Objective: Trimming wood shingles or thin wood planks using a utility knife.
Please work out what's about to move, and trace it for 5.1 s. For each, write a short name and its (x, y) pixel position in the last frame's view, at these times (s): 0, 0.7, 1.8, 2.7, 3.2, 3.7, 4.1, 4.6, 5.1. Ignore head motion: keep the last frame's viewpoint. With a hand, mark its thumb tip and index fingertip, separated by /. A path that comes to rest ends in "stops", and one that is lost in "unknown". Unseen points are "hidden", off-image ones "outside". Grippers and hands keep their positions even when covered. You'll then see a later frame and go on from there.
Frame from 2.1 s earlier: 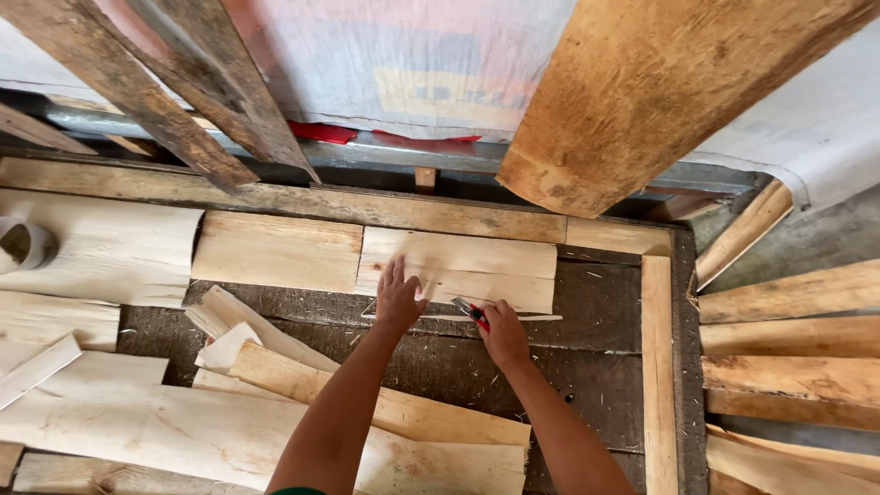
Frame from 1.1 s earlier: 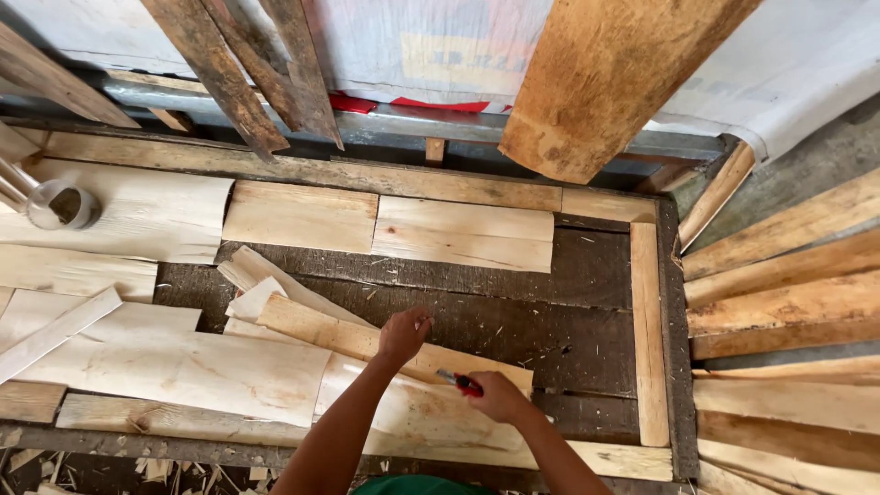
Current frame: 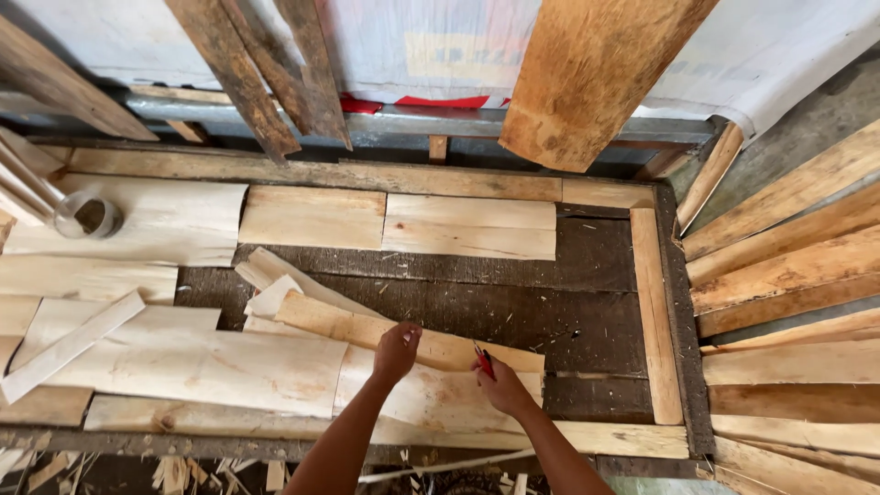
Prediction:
red utility knife: (484, 363) (529, 310) (561, 270) (538, 292) (533, 278) (573, 284) (583, 290) stops
pale rectangular wood sheet with small knot: (470, 227) (470, 227) (464, 235) (456, 289) (471, 265) (522, 239) (531, 239) stops
left hand: (419, 330)/(418, 329) (421, 291)/(417, 283) (425, 266)/(420, 272) (437, 276)/(442, 277) (442, 246)/(441, 235) (446, 249)/(431, 235) (454, 245)/(443, 233) stops
right hand: (477, 370)/(475, 370) (518, 312)/(515, 306) (545, 269)/(547, 270) (524, 287)/(522, 282) (518, 272)/(518, 276) (561, 270)/(560, 271) (572, 280)/(570, 278) (575, 276)/(582, 272) (577, 275)/(583, 272)

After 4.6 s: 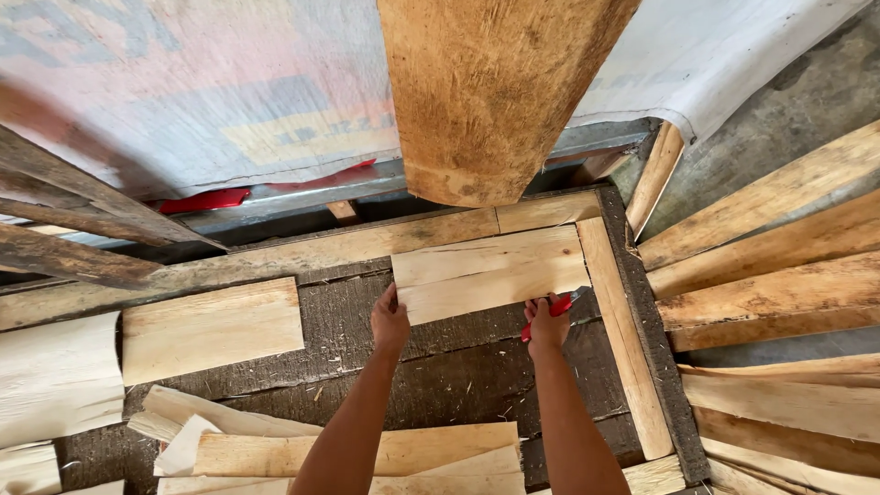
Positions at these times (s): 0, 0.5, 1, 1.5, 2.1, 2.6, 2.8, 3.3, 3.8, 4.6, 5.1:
red utility knife: (557, 308) (558, 308) (560, 306) (571, 289) (575, 266) stops
left hand: (403, 304)/(393, 284) (406, 304)/(394, 287) (407, 303)/(396, 285) (407, 304)/(394, 283) (406, 311)/(389, 290) (407, 311)/(389, 292) (409, 311)/(391, 291) (414, 314)/(391, 294) (431, 315)/(427, 288) (439, 319)/(430, 293) (427, 315)/(428, 295)
right hand: (544, 300)/(550, 291) (545, 300)/(552, 293) (545, 300)/(549, 291) (565, 291)/(584, 283) (569, 272)/(592, 253) stops

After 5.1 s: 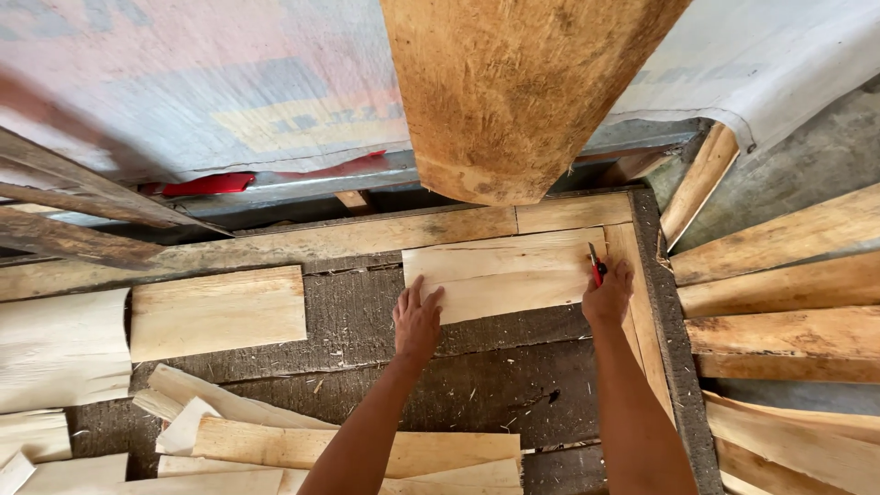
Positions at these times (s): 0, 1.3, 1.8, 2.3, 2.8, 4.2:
red utility knife: (597, 268) (599, 268) (626, 274) (566, 300) (452, 335) (433, 330)
left hand: (438, 309)/(441, 289) (421, 304)/(445, 272) (427, 300)/(451, 275) (434, 313)/(451, 282) stops
right hand: (591, 275)/(611, 254) (593, 277)/(613, 255) (616, 274)/(629, 266) (564, 295)/(550, 300) (467, 343)/(453, 322) (453, 335)/(433, 319)

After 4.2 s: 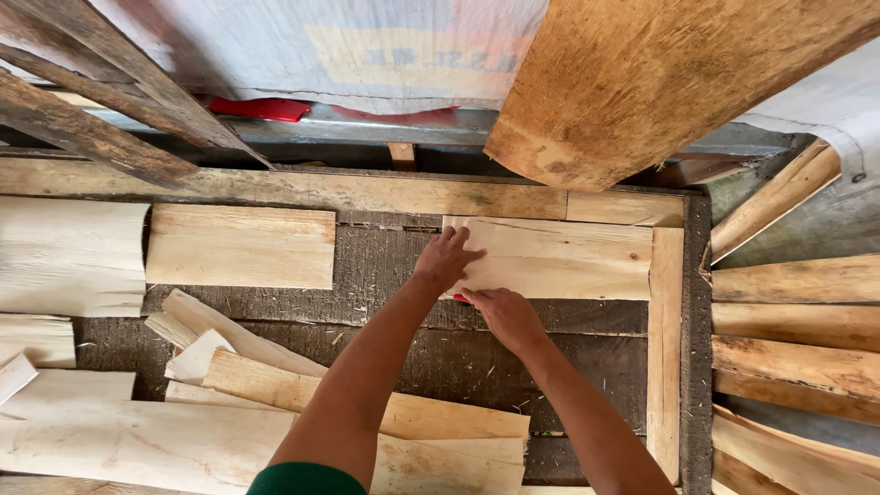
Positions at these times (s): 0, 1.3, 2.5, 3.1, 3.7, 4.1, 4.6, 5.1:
red utility knife: (462, 298) (459, 297) (476, 298) (475, 298) (480, 298) (488, 298) (499, 299) (511, 300)
left hand: (463, 282)/(487, 250) (459, 285)/(486, 252) (454, 287)/(485, 253) (447, 302)/(484, 251) stops
right hand: (482, 306)/(463, 287) (489, 307)/(463, 286) (505, 308)/(482, 290) (504, 308)/(482, 288) (510, 306)/(487, 287) (519, 308)/(495, 288) (531, 308)/(505, 288) (546, 311)/(519, 289)

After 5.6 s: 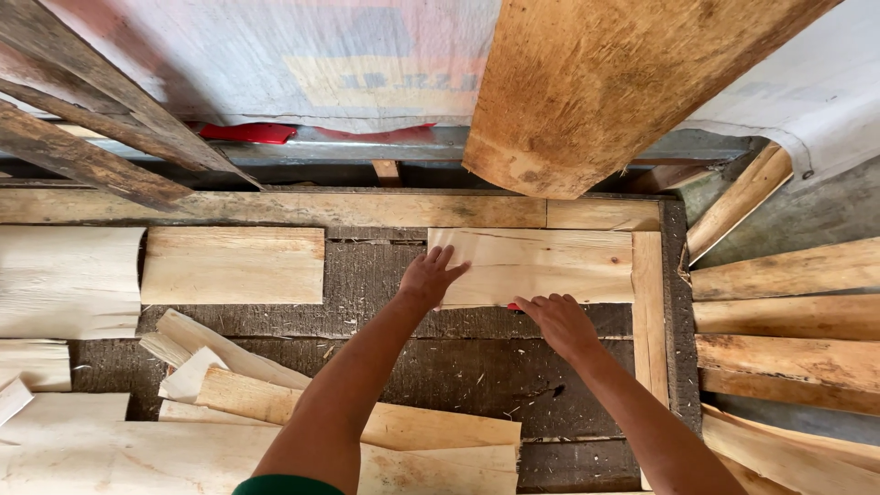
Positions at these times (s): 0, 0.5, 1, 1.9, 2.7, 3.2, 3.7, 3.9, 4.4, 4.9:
red utility knife: (514, 307) (527, 305) (546, 306) (490, 325) (495, 342) (498, 351) (455, 443) (442, 474) (430, 434) (348, 423)
short thin wood sliver: hidden hidden hidden (453, 317) (463, 338) (467, 331) hidden hidden hidden hidden
left hand: (439, 310)/(471, 262) (439, 312)/(472, 261) (439, 311)/(472, 261) (447, 301)/(471, 262) (456, 296)/(469, 258) (430, 309)/(439, 299) (394, 384)/(394, 376) (385, 393)/(386, 384) (338, 405)/(341, 394) (292, 405)/(297, 387)
right hand: (546, 316)/(521, 294) (559, 315)/(532, 296) (585, 316)/(553, 295) (491, 334)/(491, 308) (494, 354)/(499, 335) (495, 362)/(503, 350) (454, 455)/(455, 440) (442, 489)/(445, 474) (419, 444)/(418, 439) (324, 432)/(325, 421)

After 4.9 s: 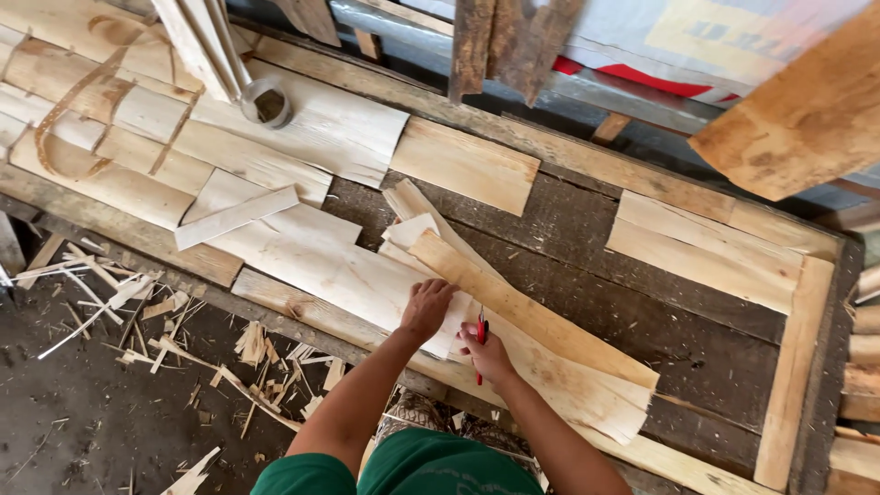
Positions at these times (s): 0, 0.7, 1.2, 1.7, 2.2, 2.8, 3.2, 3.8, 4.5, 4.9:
red utility knife: (481, 333) (499, 330) (516, 335) (528, 316) (551, 296) (604, 270) (590, 293) (562, 312) (603, 303) (610, 307)
long tan wood plank: (525, 315) (525, 315) (525, 315) (518, 313) (536, 314) (579, 271) (575, 308) (550, 308) (568, 317) (566, 301)
small whitish wood offcut: (410, 231) (410, 231) (410, 231) (410, 231) (410, 231) (424, 241) stops
left hand: (449, 298)/(457, 286) (449, 293)/(454, 285) (459, 293)/(462, 286) (461, 297)/(460, 293) (462, 299)/(459, 295) (461, 268)/(453, 273) (449, 256)/(434, 246) (429, 254)/(432, 253) (460, 236)/(465, 238) (528, 283)/(518, 277)
right hand: (463, 330)/(460, 326) (484, 327)/(482, 330) (501, 348)/(520, 336) (525, 319)/(533, 303) (541, 300)/(553, 301) (599, 274)/(610, 271) (587, 296)/(589, 290) (561, 324)/(566, 301) (585, 307)/(589, 312) (596, 296)/(593, 294)

